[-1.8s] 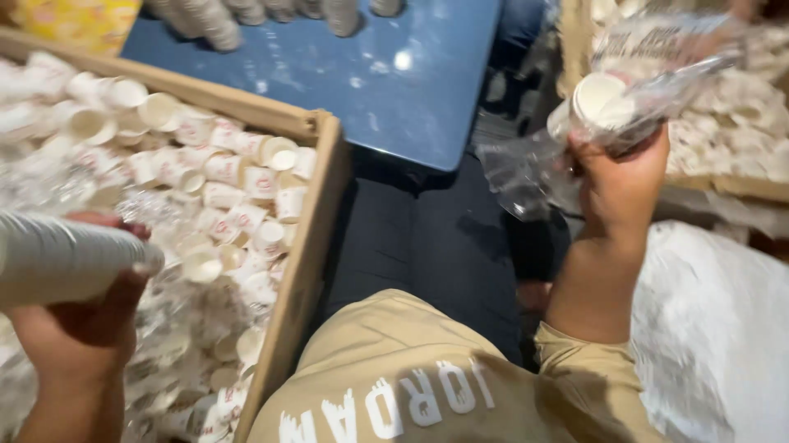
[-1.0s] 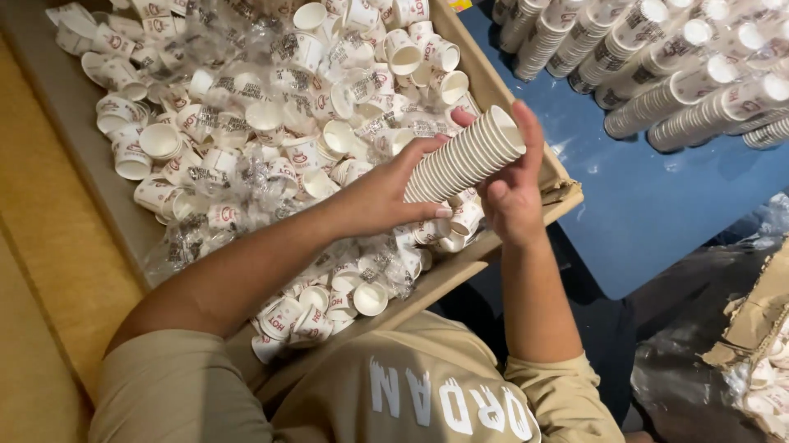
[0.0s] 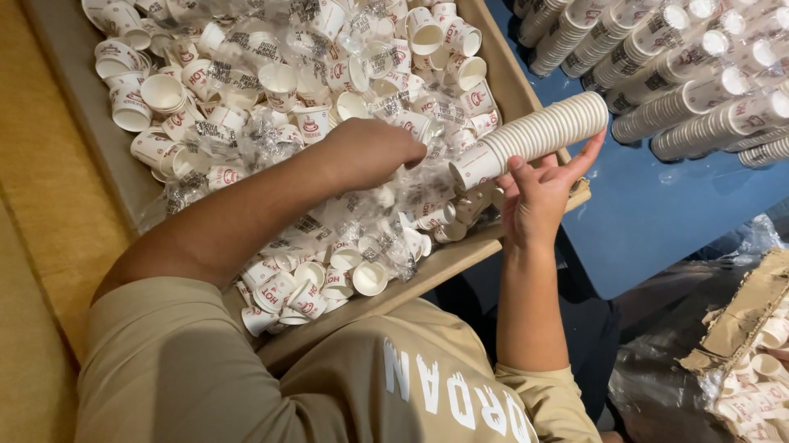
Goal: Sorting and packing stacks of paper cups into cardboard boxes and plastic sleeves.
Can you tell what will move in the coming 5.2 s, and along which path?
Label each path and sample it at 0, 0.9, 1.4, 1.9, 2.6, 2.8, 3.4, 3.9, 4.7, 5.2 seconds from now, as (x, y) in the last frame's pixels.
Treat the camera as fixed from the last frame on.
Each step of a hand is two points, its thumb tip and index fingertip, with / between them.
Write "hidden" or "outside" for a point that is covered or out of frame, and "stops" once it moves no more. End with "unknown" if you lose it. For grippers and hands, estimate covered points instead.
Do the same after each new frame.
tall stack of paper cups: (530, 139) (535, 216) (569, 206) (548, 207) (512, 200) (510, 198) (496, 199) (471, 200) (502, 171) (472, 162)
clear printed plastic sleeve: (425, 185) (443, 197) (468, 201) (457, 208) (445, 214) (447, 216) (440, 225) (454, 218) (508, 168) (479, 156)
left hand: (397, 167)/(413, 161) (452, 174)/(454, 180) (450, 243)/(492, 173) (458, 246)/(486, 167) (467, 237)/(476, 168) (465, 234)/(474, 169) (468, 248)/(480, 171) (469, 242)/(480, 166) (478, 248)/(489, 169) (451, 164)/(455, 143)
right hand: (512, 157)/(600, 129) (475, 221)/(624, 254) (504, 214)/(658, 257) (509, 228)/(640, 244) (493, 243)/(588, 224) (470, 251)/(577, 217) (483, 236)/(563, 214) (482, 225)/(483, 215) (560, 169)/(591, 181) (499, 167)/(550, 121)

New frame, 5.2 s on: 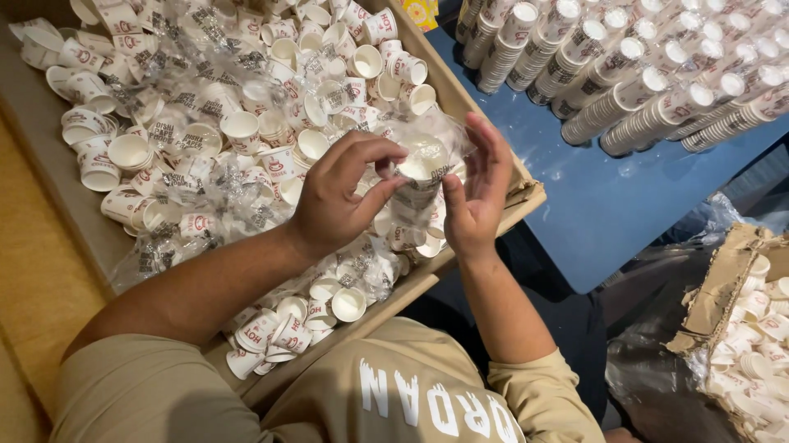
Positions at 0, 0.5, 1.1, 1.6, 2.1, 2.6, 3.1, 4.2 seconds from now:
tall stack of paper cups: (419, 178) (396, 218) (410, 205) (401, 181) (396, 231) (383, 246) (377, 256) (577, 183)
clear printed plastic sleeve: (423, 172) (404, 208) (410, 201) (401, 181) (400, 223) (384, 239) (378, 250) (587, 182)
left hand: (401, 183)/(401, 163) (396, 167)/(389, 158) (410, 205)/(426, 181) (413, 229)/(383, 184) (414, 211)/(413, 188) (370, 171)/(366, 179) (396, 192)/(392, 168) (388, 223)/(385, 191)
right hand: (444, 179)/(482, 133) (456, 196)/(461, 144) (413, 208)/(423, 192) (422, 202)/(426, 195) (435, 198)/(439, 194) (382, 230)/(401, 181) (399, 187)/(399, 173) (498, 195)/(554, 166)

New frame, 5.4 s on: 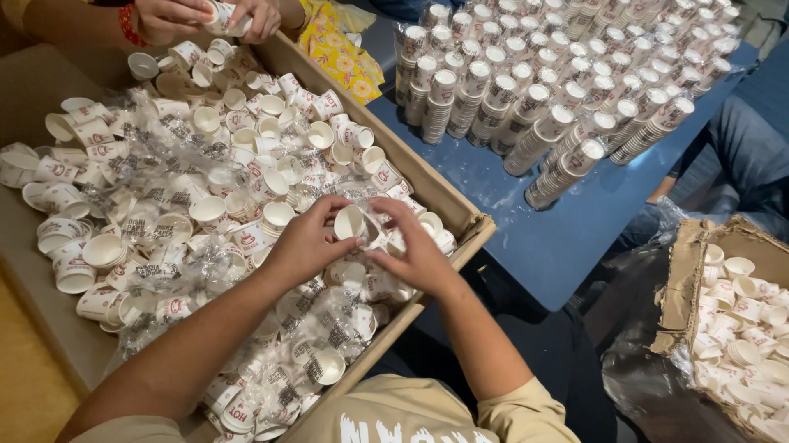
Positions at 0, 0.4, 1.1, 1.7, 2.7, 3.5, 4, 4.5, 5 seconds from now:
stack of paper cups: (354, 225) (387, 220) (375, 234) (365, 235) (364, 255) (385, 222) (372, 234) (356, 251) (366, 245)
left hand: (362, 246)/(348, 209) (329, 245)/(312, 229) (312, 223)/(307, 213) (337, 226)/(334, 224) (350, 254)/(354, 234) (279, 224)/(282, 213) (296, 213)/(284, 205) (353, 236)/(343, 210) (269, 195)/(275, 182)
right hand: (376, 248)/(380, 205) (378, 240)/(386, 207) (372, 256)/(382, 206) (370, 268)/(369, 222) (367, 274)/(367, 214) (374, 250)/(392, 194) (369, 264)/(380, 202) (367, 282)/(366, 209) (370, 279)/(363, 217)

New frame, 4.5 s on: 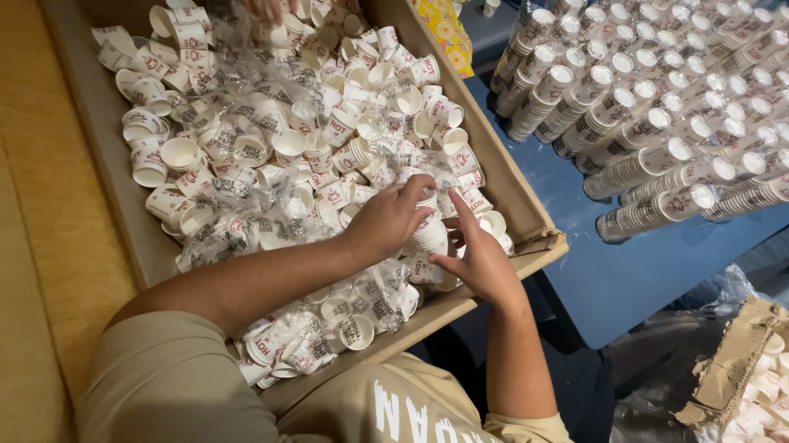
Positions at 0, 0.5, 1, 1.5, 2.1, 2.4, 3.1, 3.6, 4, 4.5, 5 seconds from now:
stack of paper cups: (429, 230) (441, 227) (440, 231) (442, 232) (461, 217) (451, 221) (448, 226) (425, 250) (419, 249) (424, 222) (407, 255)
left hand: (431, 215)/(430, 186) (354, 148)/(362, 137) (349, 169)/(364, 144) (425, 197)/(418, 188) (384, 236)/(385, 224) (381, 263)/(388, 235) (400, 224)/(397, 183) (410, 226)/(416, 169) (420, 220)/(425, 172) (418, 202)/(426, 176) (391, 241)/(408, 204)
right hand: (430, 263)/(452, 191) (434, 262)/(447, 198) (433, 266)/(450, 199) (433, 264)/(476, 188) (438, 257)/(483, 188) (435, 261)/(473, 189) (436, 264)/(464, 190) (433, 283)/(428, 213) (430, 284)/(427, 216) (427, 269)/(442, 198) (421, 288)/(412, 217)

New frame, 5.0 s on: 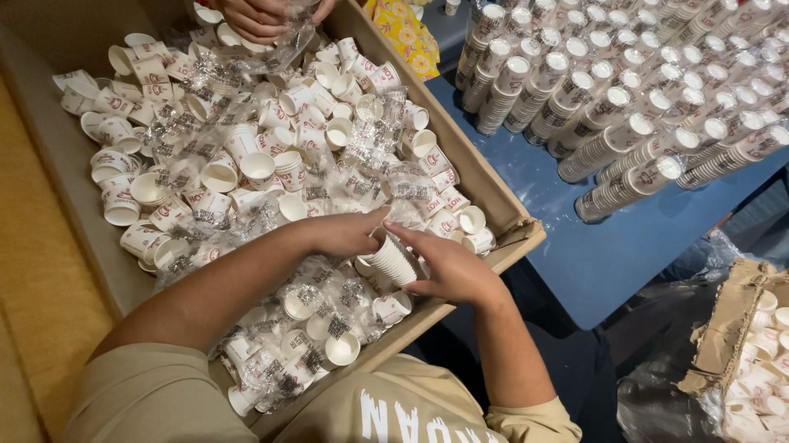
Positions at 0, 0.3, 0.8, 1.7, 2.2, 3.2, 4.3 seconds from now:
stack of paper cups: (392, 258) (404, 236) (385, 209) (405, 225) (405, 226) (470, 192) (506, 189)
left hand: (376, 247)/(389, 208) (396, 219)/(397, 188) (398, 227)/(381, 157) (393, 257)/(401, 204) (411, 237)/(400, 200) (402, 257)/(392, 237) (385, 203)/(391, 199)
right hand: (409, 289)/(390, 221) (408, 278)/(404, 207) (434, 231)/(445, 205) (448, 224)/(452, 201) (406, 271)/(422, 188) (446, 214)/(515, 166) (485, 207)/(565, 187)

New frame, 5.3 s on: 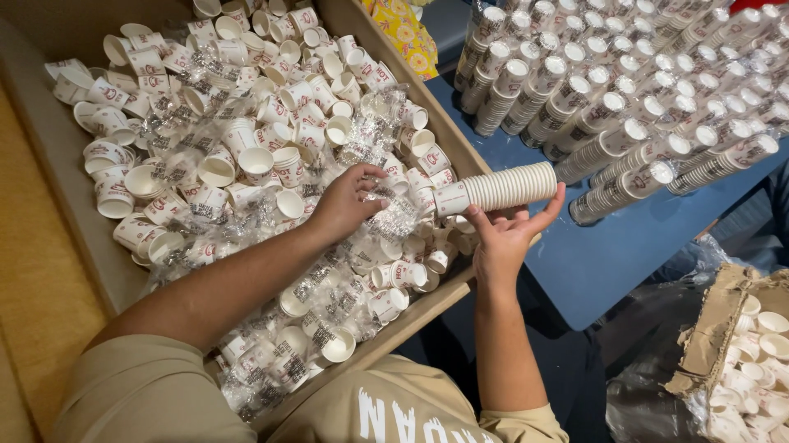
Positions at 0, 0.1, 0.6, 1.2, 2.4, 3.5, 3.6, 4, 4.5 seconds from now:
stack of paper cups: (496, 191) (493, 191) (490, 190) (472, 204) (453, 209) (414, 220) (414, 223) (418, 220) (438, 223)
clear printed plastic sleeve: (401, 209) (397, 215) (415, 228) (413, 222) (409, 225) (422, 251) (422, 255) (425, 252) (453, 260)
left hand: (387, 206)/(383, 179) (391, 205)/(390, 190) (408, 237)/(410, 222) (409, 228)/(404, 211) (420, 249)/(422, 205) (410, 246)/(409, 179) (411, 246)/(417, 180) (417, 244)/(421, 183) (420, 263)/(434, 204)
right hand: (474, 209)/(560, 187) (472, 210)/(558, 185) (462, 216)/(553, 188) (441, 237)/(530, 210) (441, 239)/(502, 197) (415, 253)/(433, 194) (417, 252)/(437, 194) (430, 240)/(444, 218) (456, 240)/(456, 228)

